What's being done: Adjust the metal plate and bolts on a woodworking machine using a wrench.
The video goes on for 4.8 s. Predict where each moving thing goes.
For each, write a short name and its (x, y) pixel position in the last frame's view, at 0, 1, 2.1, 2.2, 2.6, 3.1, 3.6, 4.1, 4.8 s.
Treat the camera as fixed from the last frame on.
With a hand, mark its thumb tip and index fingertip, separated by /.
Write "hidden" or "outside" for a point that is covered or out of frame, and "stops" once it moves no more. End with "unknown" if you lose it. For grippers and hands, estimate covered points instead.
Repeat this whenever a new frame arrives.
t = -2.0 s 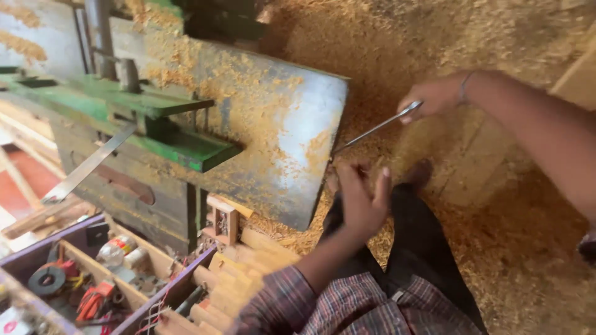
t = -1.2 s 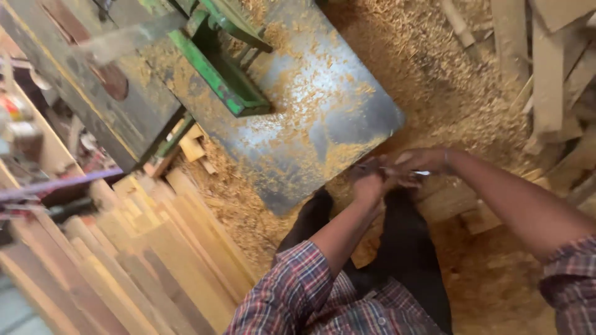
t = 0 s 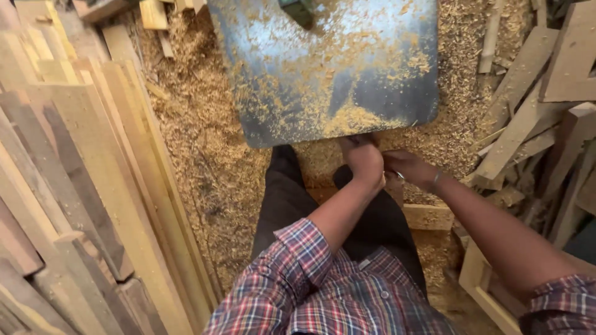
silver open-ended wrench: (393, 172) hidden (423, 212) (429, 220) (441, 224) (435, 234) (445, 255) (397, 197) (411, 176)
left hand: (361, 129)/(362, 126) (368, 157)/(370, 162) (345, 152)/(350, 161) (357, 154)/(360, 154) (379, 158)/(375, 153) (415, 248)/(403, 230) (501, 197)/(528, 178) (489, 174)/(511, 149) (492, 176)/(510, 152)
right hand: (380, 160)/(381, 170) (364, 168)/(364, 174) (420, 224)/(418, 243) (427, 234)/(424, 252) (437, 237)/(436, 257) (427, 239)/(427, 248) (425, 258)/(419, 256) (403, 212)/(382, 208) (423, 189)/(399, 192)

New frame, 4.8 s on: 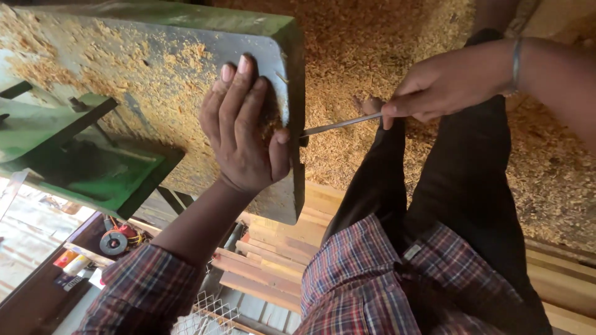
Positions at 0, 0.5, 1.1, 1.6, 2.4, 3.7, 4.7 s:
silver open-ended wrench: (363, 119) (372, 113) (373, 115) (393, 115) (366, 111) hidden (394, 72)
small dark adjustment bolt: (304, 140) (308, 143) (304, 150) (296, 147) (296, 143) hidden (277, 118)
left hand: (278, 127)/(256, 79) (286, 132)/(268, 84) (374, 134)/(374, 120) (372, 145)/(387, 130) (200, 151)/(172, 138) (208, 146)/(171, 133) (208, 120)/(183, 108)
right hand: (386, 116)/(397, 131) (389, 116)/(429, 110) (396, 128)/(412, 92) (433, 127)/(446, 99) (387, 124)/(390, 91) (346, 43)/(340, 40) (408, 86)/(398, 68)

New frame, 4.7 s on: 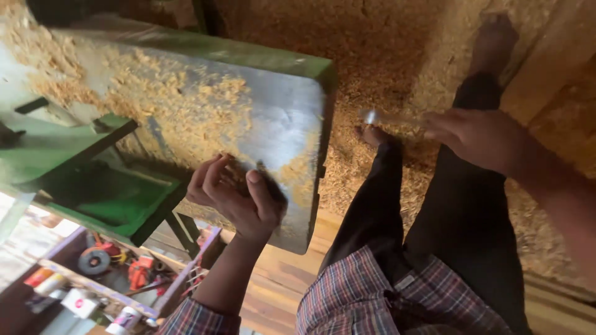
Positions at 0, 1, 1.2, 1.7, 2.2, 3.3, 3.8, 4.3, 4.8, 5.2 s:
silver open-ended wrench: (419, 121) (376, 113) (377, 111) (368, 118) (363, 133) hidden hidden (411, 172) (424, 178) (434, 169)
small dark adjustment bolt: (322, 171) (332, 159) (332, 156) hidden hidden hidden hidden (348, 135) stops
left hand: (253, 171)/(228, 158) (260, 163)/(235, 148) (259, 162)/(234, 148) (255, 167)/(226, 149) (269, 177)/(232, 152) (372, 119)/(385, 134) (376, 154)/(387, 168) (415, 165)/(422, 163) (412, 167)/(431, 163) (405, 164)/(423, 155)
right hand: (433, 135)/(423, 117) (405, 108)/(379, 104) (391, 115)/(404, 111) (376, 117)/(387, 110) (367, 132)/(372, 124) (371, 125)/(381, 133) (377, 172)/(376, 174) (438, 197)/(422, 172) (465, 217)/(439, 168) (471, 191)/(450, 156)

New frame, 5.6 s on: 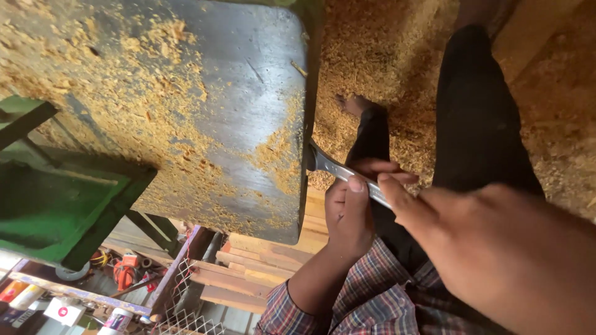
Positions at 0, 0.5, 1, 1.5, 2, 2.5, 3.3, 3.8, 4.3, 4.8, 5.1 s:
silver open-ended wrench: (380, 193) (390, 179) (388, 184) (405, 199) (404, 205) (402, 198) (420, 151) (411, 107) (384, 97) (377, 78) (362, 83)
small dark adjustment bolt: (309, 156) (308, 152) (313, 145) (312, 139) (312, 139) (312, 139) (312, 139) (312, 139) (312, 139) (312, 139) (306, 130)
left hand: (357, 179)/(391, 168) (368, 165)/(391, 159) (355, 163)/(391, 158) (387, 182)/(413, 169) (366, 184)/(389, 177) (382, 180)/(401, 173) (460, 265)/(457, 255) (461, 238)/(461, 233) (507, 194)/(507, 173) (553, 96)/(529, 59) (532, 24)/(490, 17)
right hand: (427, 236)/(391, 184) (425, 205)/(399, 187) (411, 199)/(381, 173) (428, 214)/(397, 187) (412, 213)/(379, 186) (445, 217)/(424, 208) (430, 168)/(384, 158) (377, 134)/(366, 129) (357, 126)/(341, 119) (370, 153)/(350, 147) (400, 155)/(379, 149)

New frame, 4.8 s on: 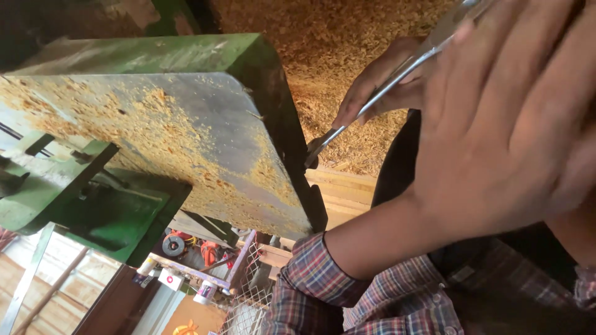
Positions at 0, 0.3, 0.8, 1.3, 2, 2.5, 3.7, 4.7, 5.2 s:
silver open-ended wrench: (386, 87) (379, 87) (358, 90) (388, 78) (334, 82) (422, 87) (389, 112) (380, 132) (397, 148)
small dark adjustment bolt: (312, 161) (310, 151) (309, 140) (303, 119) (294, 144) (289, 139) (294, 146) (287, 154) (303, 152)
left hand: outside/(565, 63) (580, 8)/(523, 2) outside outside outside outside/(541, 6) (587, 42)/(570, 21) outside/(547, 95) outside/(505, 134)
right hand: (391, 161)/(372, 153) (434, 156)/(411, 149) (502, 173)/(469, 166) unknown

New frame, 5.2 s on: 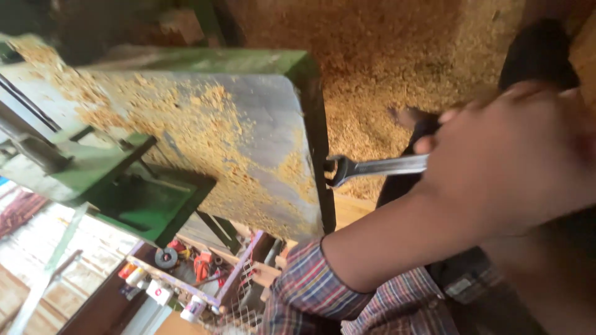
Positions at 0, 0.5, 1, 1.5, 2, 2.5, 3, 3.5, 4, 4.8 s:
silver open-ended wrench: (414, 165) (408, 163) (405, 156) (415, 158) (440, 152) (452, 162) (480, 124) (445, 136) (433, 163) (418, 183)
left hand: (577, 145)/(505, 155) outside/(553, 163) outside/(527, 122) (396, 144)/(341, 65) (255, 144)/(230, 77) (265, 129)/(241, 78) (278, 117)/(244, 84) (280, 110)/(248, 80) stops
right hand: (495, 131)/(469, 124) (494, 134)/(467, 110) (486, 119)/(462, 106) (518, 107)/(469, 154) (577, 95)/(501, 145) outside/(540, 163) outside/(515, 81) outside/(550, 117) outside/(508, 177) (571, 217)/(471, 208)

